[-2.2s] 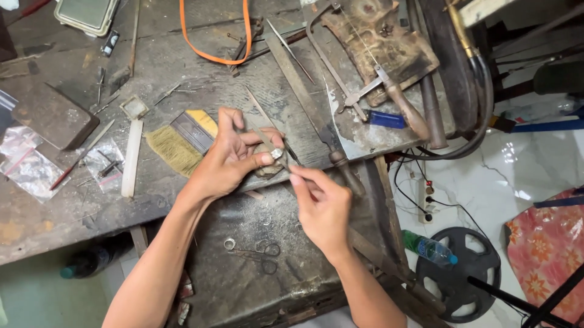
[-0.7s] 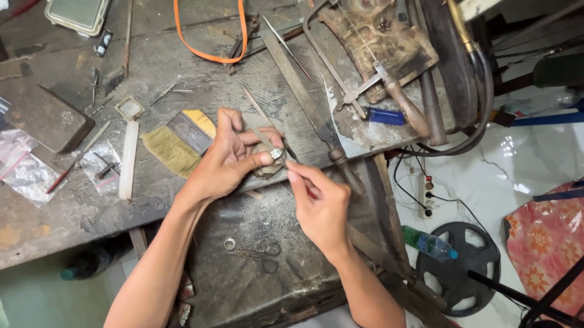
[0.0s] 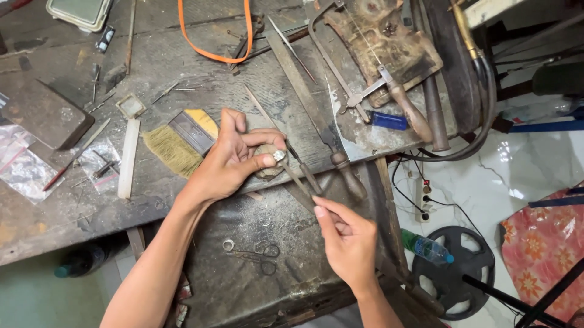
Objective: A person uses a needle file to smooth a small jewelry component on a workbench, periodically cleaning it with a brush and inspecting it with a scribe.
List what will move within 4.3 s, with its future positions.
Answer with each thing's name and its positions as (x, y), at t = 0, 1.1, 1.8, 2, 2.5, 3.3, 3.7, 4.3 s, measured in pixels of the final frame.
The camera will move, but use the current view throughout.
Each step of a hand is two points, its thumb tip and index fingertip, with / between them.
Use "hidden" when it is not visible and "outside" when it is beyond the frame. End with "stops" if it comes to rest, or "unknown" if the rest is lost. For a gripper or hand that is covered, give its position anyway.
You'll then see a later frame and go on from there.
flat needle file with red handle: (306, 192) (301, 178) (286, 161) (309, 193) (311, 194) (290, 169) (284, 158) (293, 174)
right hand: (317, 213)/(316, 198) (312, 199)/(310, 184) (296, 181)/(295, 165) (321, 216)/(318, 201) (324, 217)/(320, 201) (300, 189)/(297, 174) (299, 177)/(291, 164) (306, 198)/(301, 179)

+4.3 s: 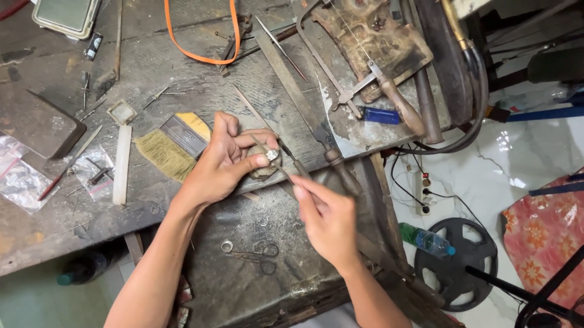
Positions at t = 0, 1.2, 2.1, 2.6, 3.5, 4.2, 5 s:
flat needle file with red handle: (284, 172) (297, 182) (302, 192) (300, 187) (295, 185) (285, 167) (289, 167)
left hand: (266, 156)/(232, 141) (268, 158)/(242, 135) (266, 157)/(233, 142) (267, 156)/(234, 142) (267, 158)/(241, 136) (271, 159)/(246, 136) (271, 152)/(240, 140)
right hand: (297, 195)/(292, 177) (311, 201)/(302, 188) (317, 214)/(311, 196) (317, 211)/(310, 192) (312, 210)/(300, 194) (297, 187)/(286, 174) (300, 191)/(296, 173)

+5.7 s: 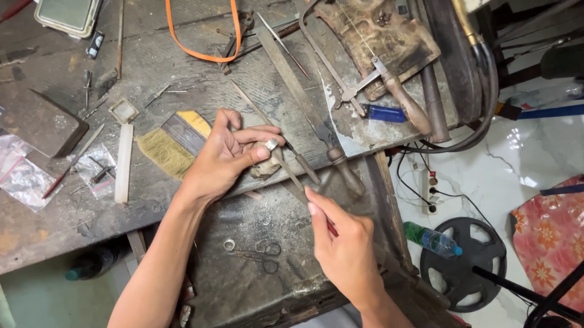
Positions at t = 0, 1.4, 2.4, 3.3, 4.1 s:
flat needle file with red handle: (298, 184) (291, 175) (295, 182) (303, 193) (286, 168)
right hand: (313, 209)/(308, 188) (301, 199)/(298, 183) (305, 205)/(301, 187) (315, 213)/(309, 198) (299, 186)/(290, 170)

